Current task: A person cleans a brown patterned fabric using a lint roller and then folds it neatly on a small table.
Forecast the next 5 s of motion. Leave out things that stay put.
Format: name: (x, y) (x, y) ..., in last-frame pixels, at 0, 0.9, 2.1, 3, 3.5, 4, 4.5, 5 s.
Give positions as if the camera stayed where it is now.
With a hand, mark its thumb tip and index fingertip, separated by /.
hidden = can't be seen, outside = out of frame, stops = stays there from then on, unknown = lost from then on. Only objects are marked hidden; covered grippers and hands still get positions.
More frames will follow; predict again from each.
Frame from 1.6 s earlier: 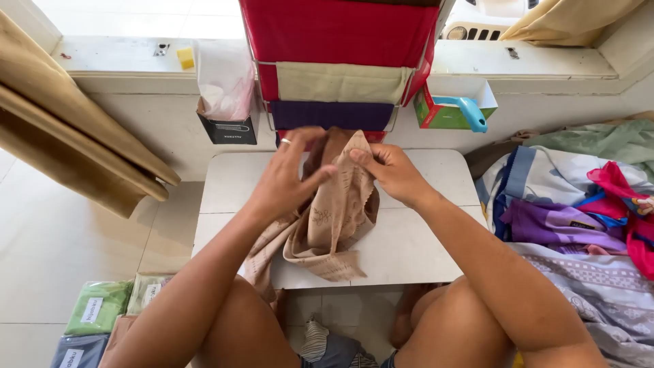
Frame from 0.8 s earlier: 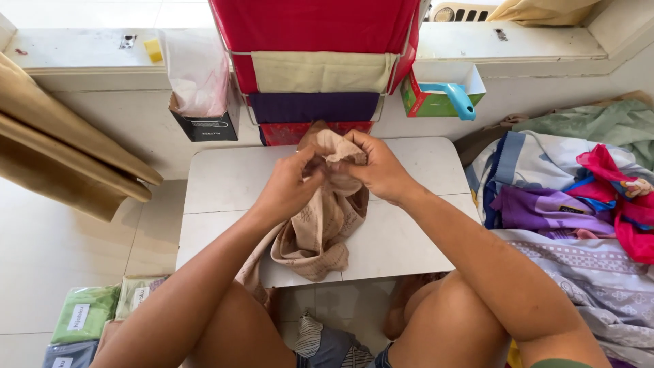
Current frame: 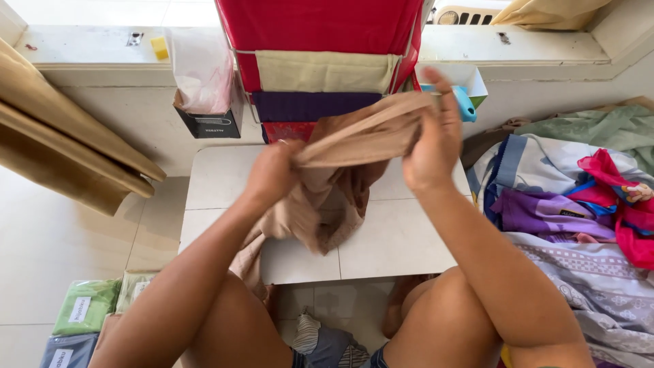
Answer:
beige and brown patterned fabric: (327, 179) (311, 215) (332, 183) (321, 214) (320, 209) (325, 212) (346, 195) (354, 191)
left hand: (296, 173)/(305, 147) (309, 205)/(307, 200) (263, 121)/(269, 127) (312, 144)/(314, 170) (322, 164)/(320, 159) (328, 177)/(326, 163) (325, 174)/(320, 151) (330, 164)/(343, 155)
right hand: (421, 97)/(429, 69) (323, 227)/(320, 154) (378, 130)/(372, 115) (325, 162)/(326, 163) (326, 155)/(331, 157) (320, 158)/(320, 151) (375, 120)/(378, 117) (389, 110)/(392, 107)

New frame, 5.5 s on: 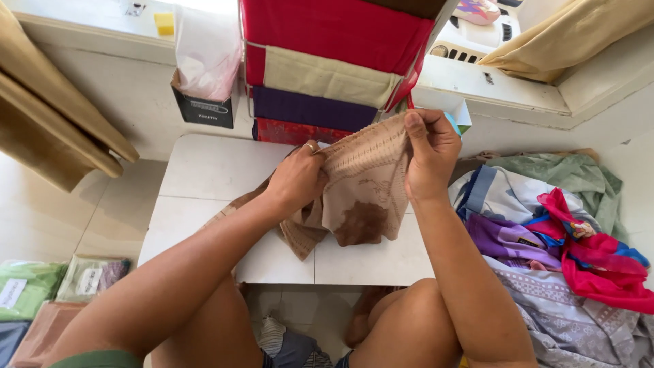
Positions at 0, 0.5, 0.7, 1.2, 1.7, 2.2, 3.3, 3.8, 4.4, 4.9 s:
beige and brown patterned fabric: (349, 192) (332, 186) (337, 192) (337, 212) (335, 221) (290, 188) (292, 191) (317, 233) (326, 213) (349, 201)
left hand: (322, 174)/(320, 165) (294, 131)/(297, 128) (273, 128)/(279, 127) (347, 188)/(332, 154) (363, 192)/(343, 120) (198, 80)/(207, 88) (190, 85)/(193, 89) (351, 182)/(356, 185) (315, 183)/(316, 155) (270, 161)/(276, 147)
right hand: (411, 114)/(409, 115) (421, 132)/(421, 145) (470, 131)/(470, 136) (379, 135)/(385, 134) (352, 158)/(360, 154) (347, 215)/(357, 208) (447, 211)/(443, 200) (352, 186)/(353, 164) (397, 134)/(391, 132) (487, 121)/(484, 121)

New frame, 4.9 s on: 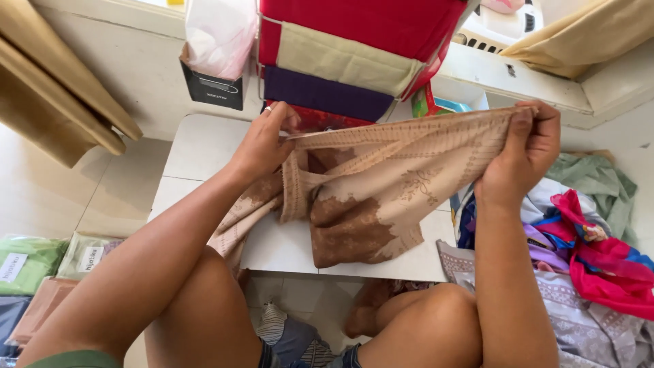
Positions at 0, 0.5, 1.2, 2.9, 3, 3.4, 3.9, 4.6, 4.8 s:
beige and brown patterned fabric: (368, 189) (382, 188) (375, 181) (352, 183) (353, 195) (333, 208) (344, 211) (353, 188) (338, 183)
left hand: (287, 144)/(294, 129) (312, 172)/(323, 166) (300, 132)/(286, 144) (196, 143)/(198, 136) (232, 157)/(232, 148) (322, 192)/(327, 183) (294, 210)/(274, 205) (256, 154)/(247, 156) (252, 131)/(256, 139)
right hand: (523, 112)/(519, 112) (545, 115)/(535, 117) (577, 128)/(569, 128) unknown

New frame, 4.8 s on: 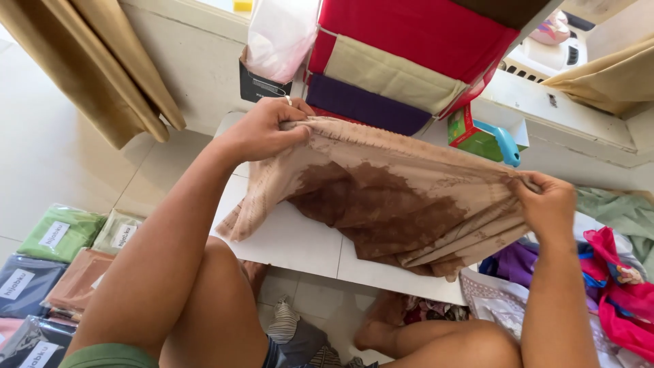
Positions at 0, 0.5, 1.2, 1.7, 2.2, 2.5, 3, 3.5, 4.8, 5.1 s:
beige and brown patterned fabric: (373, 194) (359, 202) (374, 211) (365, 207) (367, 215) (365, 208) (361, 210) (360, 210) (355, 212) (355, 212)
left hand: (305, 134)/(306, 142) (338, 147)/(332, 161) (356, 200)/(371, 189) (353, 166)/(366, 143) (388, 167)/(391, 169) (370, 143)/(379, 163) (372, 167)/(383, 154) (366, 158)/(386, 167) (375, 153)/(383, 161) (387, 178)/(382, 162)
right hand: (511, 181)/(517, 177) (414, 211)/(420, 177) (408, 186)/(416, 183) (409, 185)/(422, 182) (398, 182)/(414, 184) (390, 179)/(406, 175) (383, 191)/(401, 178) (379, 196)/(404, 179) (392, 157)/(393, 155) (389, 156)/(388, 156)

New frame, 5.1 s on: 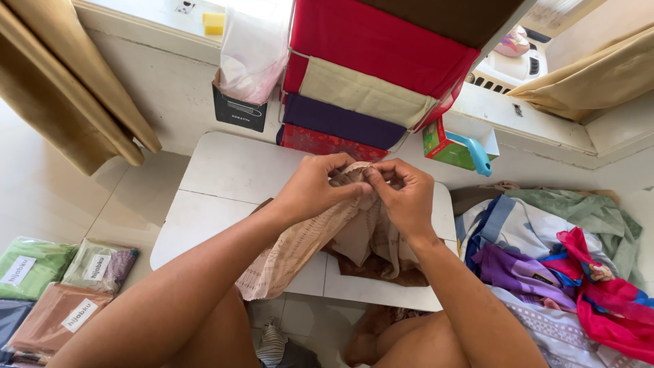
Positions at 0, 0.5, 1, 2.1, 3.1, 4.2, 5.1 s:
beige and brown patterned fabric: (337, 227) (340, 225) (346, 224) (335, 225) (353, 239) (371, 240) (332, 221)
left hand: (366, 193)/(361, 177) (351, 166)/(357, 169) (352, 160)/(352, 183) (349, 168)/(356, 165) (373, 214)/(376, 213) (373, 210)/(375, 207) (167, 83)/(173, 87)
right hand: (367, 170)/(367, 171) (362, 187)/(369, 180) (372, 180)/(368, 176) (363, 178)/(363, 173) (391, 195)/(421, 129) (397, 193)/(399, 185) (538, 180)/(540, 175)

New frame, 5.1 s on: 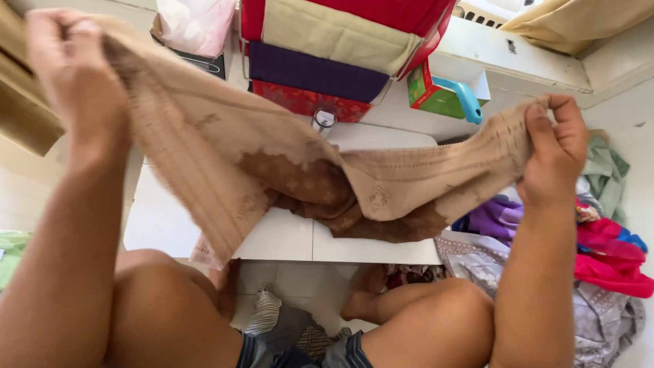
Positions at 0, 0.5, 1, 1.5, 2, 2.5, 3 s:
beige and brown patterned fabric: (307, 179) (318, 184) (317, 191) (321, 196) (317, 195) (328, 198) (294, 213)
left hand: (78, 26)/(88, 32) outside/(11, 32) (274, 129)/(275, 126) (313, 164)/(317, 162) (317, 158)/(321, 162) (303, 194)/(306, 187) (180, 188)/(172, 171)
right hand: (536, 112)/(539, 105) (597, 124)/(585, 117) (367, 156)/(369, 149) (326, 166)/(323, 160) (324, 160)/(313, 159) (348, 142)/(327, 157) (335, 190)/(350, 203)

